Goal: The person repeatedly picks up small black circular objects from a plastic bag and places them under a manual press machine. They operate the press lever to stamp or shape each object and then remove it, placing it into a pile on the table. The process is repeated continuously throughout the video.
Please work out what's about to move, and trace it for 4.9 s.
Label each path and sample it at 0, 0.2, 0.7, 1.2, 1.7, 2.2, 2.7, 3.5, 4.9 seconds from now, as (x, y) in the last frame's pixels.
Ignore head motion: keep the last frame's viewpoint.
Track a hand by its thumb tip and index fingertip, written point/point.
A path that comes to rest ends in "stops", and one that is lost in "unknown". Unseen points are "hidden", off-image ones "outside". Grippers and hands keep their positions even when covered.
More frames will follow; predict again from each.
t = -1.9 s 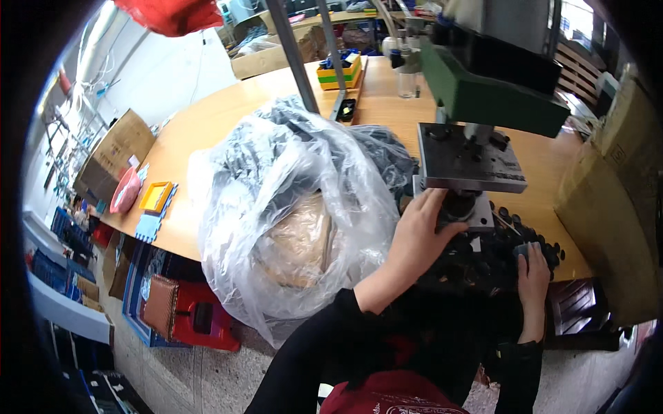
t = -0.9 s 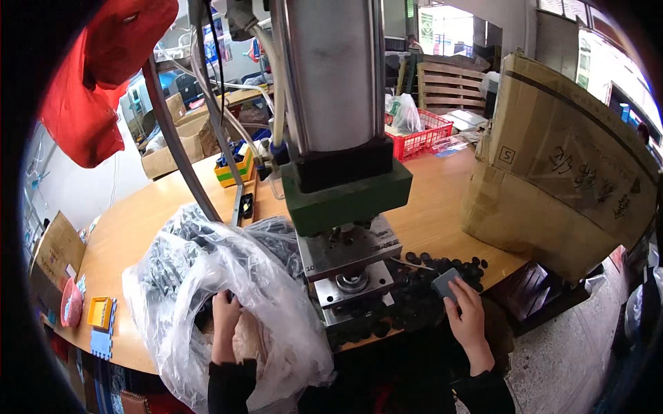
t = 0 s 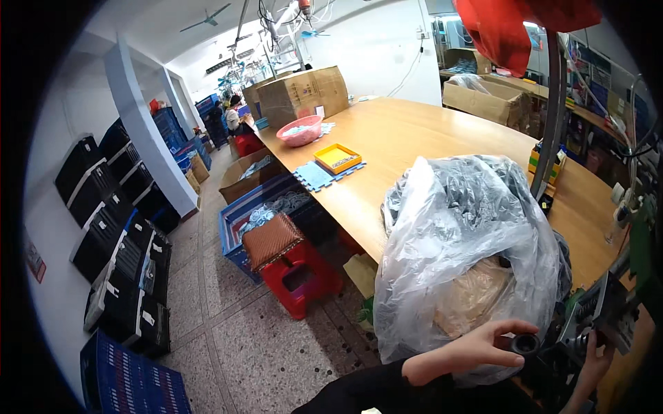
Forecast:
black round cap: hidden (589, 341) outside hidden hidden hidden hidden hidden hidden
black round cap: (525, 345) (553, 347) (585, 332) (586, 333) (593, 337) (593, 337) (593, 337) outside hidden
black round cap: hidden hidden hidden hidden hidden (489, 292) (491, 316) (554, 346) (587, 336)
left hand: (517, 359)/(533, 327) (544, 365)/(561, 324) (574, 344)/(584, 314) (582, 342)/(590, 317) (479, 260)/(477, 255) (486, 307)/(496, 282) (490, 328)/(497, 302) (545, 364)/(562, 327) (489, 264)/(489, 255)

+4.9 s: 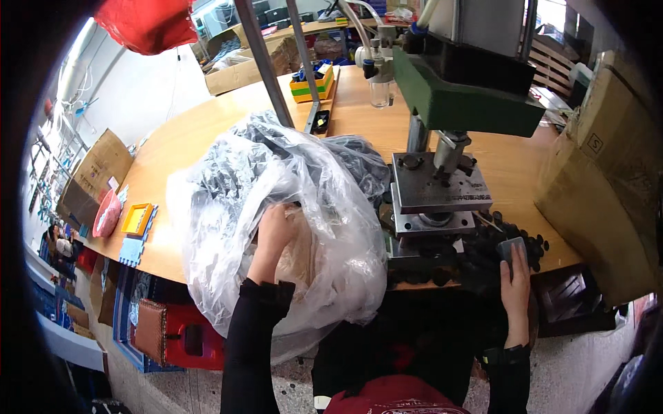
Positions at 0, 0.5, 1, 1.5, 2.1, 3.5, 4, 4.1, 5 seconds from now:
black round cap: (437, 214) (437, 214) (441, 208) (517, 313) hidden hidden hidden hidden hidden
black round cap: hidden hidden (287, 244) (420, 217) (429, 206) stops
black round cap: hidden hidden hidden hidden hidden hidden (267, 257) (265, 264) (373, 238)
left hand: (291, 214)/(287, 207) (301, 201)/(298, 197) (296, 253)/(285, 226) (429, 237)/(418, 199) (436, 218)/(420, 191) (348, 219)/(349, 201) (275, 260)/(275, 234) (276, 271)/(270, 232) (396, 255)/(382, 213)
right hand: (505, 262)/(515, 244) (479, 256)/(490, 234) (430, 209)/(449, 192) (509, 315)/(530, 299) (514, 285)/(527, 266) (509, 278)/(520, 263) (518, 281)/(519, 277) (529, 282)/(532, 276) (480, 277)/(483, 261)

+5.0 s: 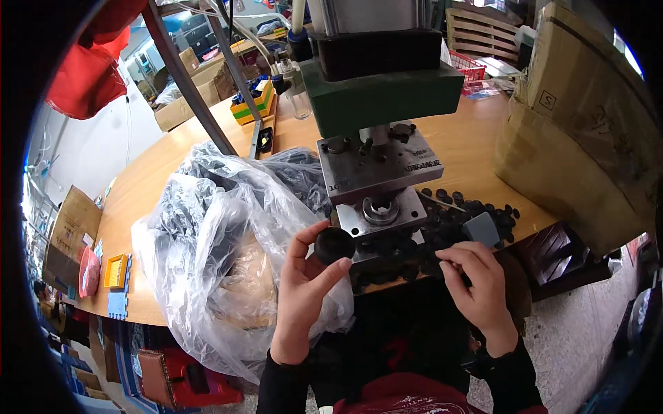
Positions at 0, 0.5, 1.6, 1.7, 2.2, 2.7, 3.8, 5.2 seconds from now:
black round cap: (334, 246) (323, 278) (364, 242) (364, 241) (371, 211) (377, 210) (400, 195) (457, 258)
left hand: (348, 263)/(326, 223) (342, 297)/(320, 254) (374, 268)/(353, 219) (374, 266)/(354, 217) (385, 224)/(362, 191) (388, 217)/(372, 191) (194, 246)/(180, 233) (376, 233)/(355, 201)
right hand: (444, 266)/(443, 250) (359, 206)/(381, 187) (492, 296)/(505, 277) (488, 294)/(498, 275) (481, 295)/(486, 280) (486, 282)/(491, 266) (483, 251)/(485, 236) (447, 264)/(464, 240)

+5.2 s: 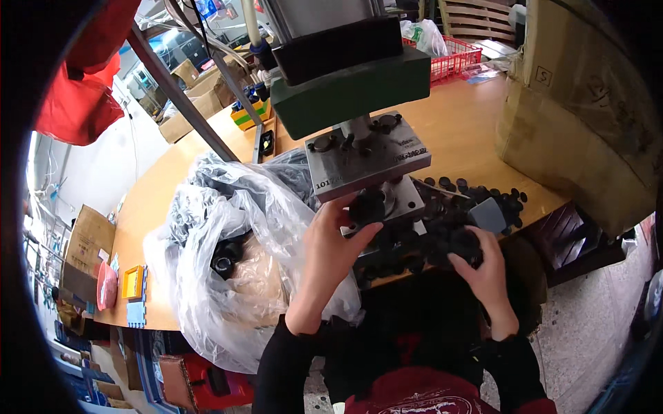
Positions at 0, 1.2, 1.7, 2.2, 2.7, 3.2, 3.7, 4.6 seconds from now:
black round cap: (367, 208) (388, 200) (384, 194) (453, 250) hidden hidden hidden hidden
black round cap: hidden hidden (249, 267) (336, 229) (372, 198) (378, 197) stops
left hand: (371, 227)/(348, 197) (244, 252)/(228, 243) (243, 271)/(239, 251) (349, 241)/(331, 207) (388, 208)/(366, 184) (353, 241)/(333, 226) (241, 263)/(227, 249) (354, 259)/(334, 223)
right hand: (449, 255)/(466, 228) (473, 229)/(477, 208) (369, 205)/(387, 178) (445, 261)/(463, 232) (516, 273)/(529, 257) (474, 221)/(483, 207) (468, 228)/(473, 210) (375, 209)/(389, 181)

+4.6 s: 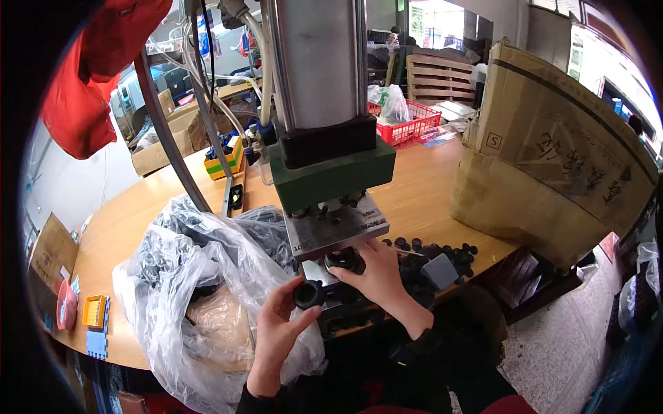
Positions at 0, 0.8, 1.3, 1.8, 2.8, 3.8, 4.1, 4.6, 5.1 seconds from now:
black round cap: (308, 294) (343, 258) (335, 266) (335, 266) (459, 304) hidden hidden hidden hidden
black round cap: hidden hidden hidden hidden (230, 308) (223, 307) (218, 305) (301, 291) (342, 258)
left hand: (322, 311)/(303, 279) (352, 266)/(337, 244) (295, 286)/(282, 278) (215, 283)/(190, 283) (343, 271)/(329, 246) (229, 317)/(213, 305) (231, 316)/(214, 294) (318, 303)/(301, 267) (352, 263)/(336, 242)
right hand: (340, 268)/(352, 244) (470, 311)/(482, 294) (427, 274)/(435, 258) (413, 280)/(421, 255) (450, 309)/(464, 292) (429, 278)/(432, 262) (373, 280)/(381, 257) (350, 274)/(365, 246) (475, 315)/(493, 298)

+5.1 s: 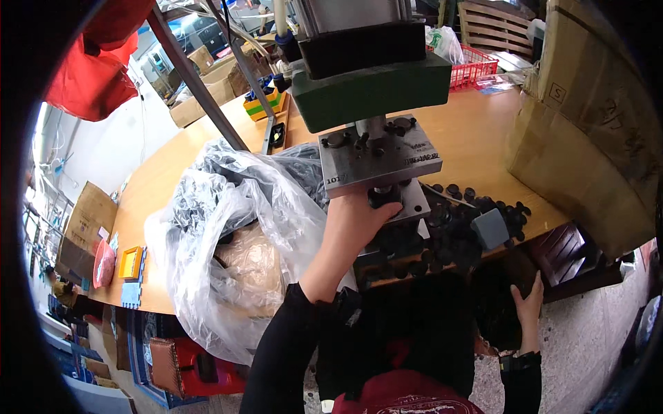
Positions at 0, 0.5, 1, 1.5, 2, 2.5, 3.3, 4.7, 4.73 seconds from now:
black round cap: (384, 196) (373, 201) (373, 201) (373, 201) (393, 198) (528, 294) hidden hidden hidden
black round cap: hidden hidden hidden (261, 261) (351, 227) (381, 198) (404, 192) (410, 205) (422, 216)
black round cap: hidden hidden hidden hidden hidden hidden (235, 244) (343, 236) (350, 227)
left hand: (396, 205)/(379, 179) (346, 231)/(331, 223) (248, 218)/(241, 212) (253, 266)/(253, 245) (357, 247)/(337, 211) (394, 205)/(378, 181) (254, 263)/(244, 253) (352, 254)/(331, 219) (360, 242)/(339, 210)
right hand: (516, 283)/(536, 269) (475, 230)/(483, 214) (484, 241)/(488, 224) (422, 234)/(433, 204) (386, 204)/(402, 178) (518, 293)/(534, 282) (475, 229)/(488, 213) (393, 223)/(411, 194) (399, 231)/(419, 200)

